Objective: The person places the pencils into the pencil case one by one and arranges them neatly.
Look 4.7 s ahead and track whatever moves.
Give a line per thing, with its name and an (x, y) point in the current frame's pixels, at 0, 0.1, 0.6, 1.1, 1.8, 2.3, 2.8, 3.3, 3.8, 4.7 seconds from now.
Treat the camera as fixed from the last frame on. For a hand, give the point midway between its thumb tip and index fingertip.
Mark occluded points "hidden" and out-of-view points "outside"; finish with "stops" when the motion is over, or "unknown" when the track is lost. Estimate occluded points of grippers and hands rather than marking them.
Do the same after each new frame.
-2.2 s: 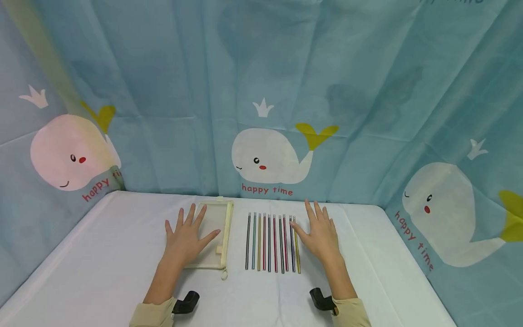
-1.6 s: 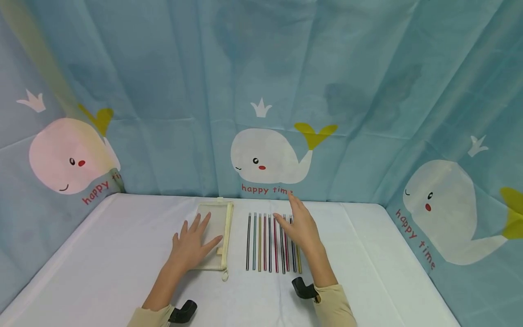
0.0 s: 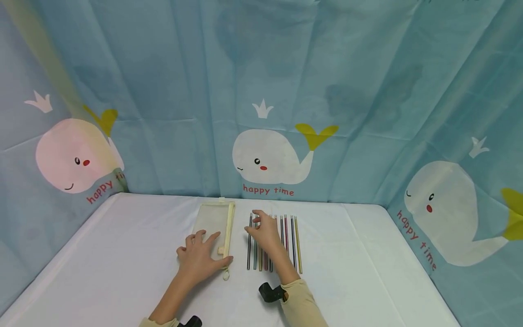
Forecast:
black pencil: (249, 242) (249, 242) (248, 242) (244, 242) (244, 242) (245, 240) (245, 239) (244, 239) (243, 237) (232, 236)
right hand: (243, 221) (242, 222) (238, 228) (235, 235) (238, 234) (239, 234) (238, 233) (237, 233) (236, 232) (226, 226)

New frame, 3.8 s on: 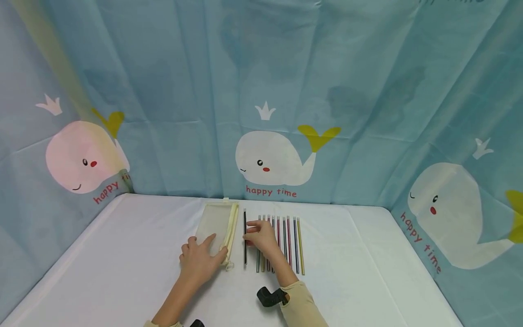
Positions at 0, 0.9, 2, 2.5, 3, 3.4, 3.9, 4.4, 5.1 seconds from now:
black pencil: (245, 238) (235, 236) (207, 232) (198, 232) stops
teal pencil: (258, 243) (258, 243) (258, 243) (258, 243) (258, 243) (258, 243) (255, 245) (251, 245) (247, 245)
right hand: (239, 232) (228, 226) (232, 225) (245, 222) (249, 223) (249, 226) (246, 230) (243, 234) (238, 239)

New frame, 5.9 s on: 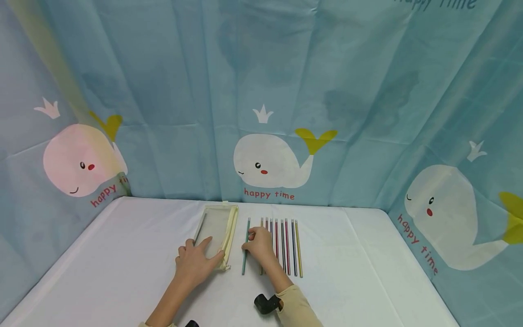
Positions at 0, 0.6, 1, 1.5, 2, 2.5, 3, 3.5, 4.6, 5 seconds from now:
teal pencil: (246, 246) (246, 244) (247, 243) (248, 242) (248, 241) (246, 240) (243, 240) (239, 241) (231, 238) (229, 238)
right hand: (240, 241) (241, 240) (242, 238) (242, 237) (241, 235) (240, 234) (237, 233) (233, 234) (224, 232) (221, 232)

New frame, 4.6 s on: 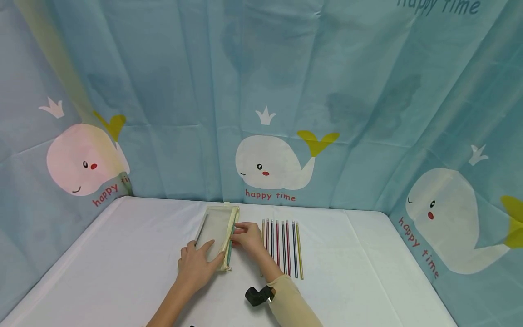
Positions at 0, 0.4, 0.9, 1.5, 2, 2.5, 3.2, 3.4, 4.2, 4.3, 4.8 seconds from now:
teal pencil: (232, 239) (230, 239) (229, 241) (230, 241) (226, 239) (200, 238) stops
right hand: (225, 233) (222, 232) (226, 236) (224, 240) (221, 233) (234, 231) (251, 228) (252, 229) (251, 231) (250, 232) (245, 238)

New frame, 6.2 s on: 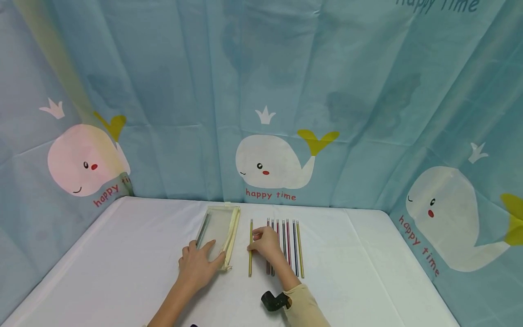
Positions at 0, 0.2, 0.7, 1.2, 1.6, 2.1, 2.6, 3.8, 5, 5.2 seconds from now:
yellow pencil: (251, 248) (251, 247) (251, 246) (252, 243) (250, 242) (249, 241) (244, 241) (233, 239) (205, 237) (203, 238)
right hand: (244, 243) (244, 243) (245, 241) (245, 238) (244, 235) (243, 233) (238, 235) (227, 233) (229, 231) (232, 231)

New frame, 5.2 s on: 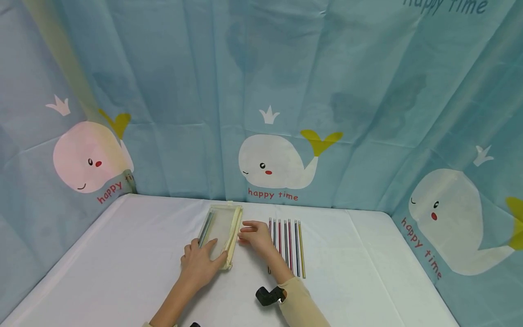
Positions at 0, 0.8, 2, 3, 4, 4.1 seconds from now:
red pencil: (270, 246) (270, 246) (270, 246) (267, 247) (259, 247) (258, 247)
right hand: (234, 230) (246, 229) (258, 226) (255, 230) (250, 239) (250, 239)

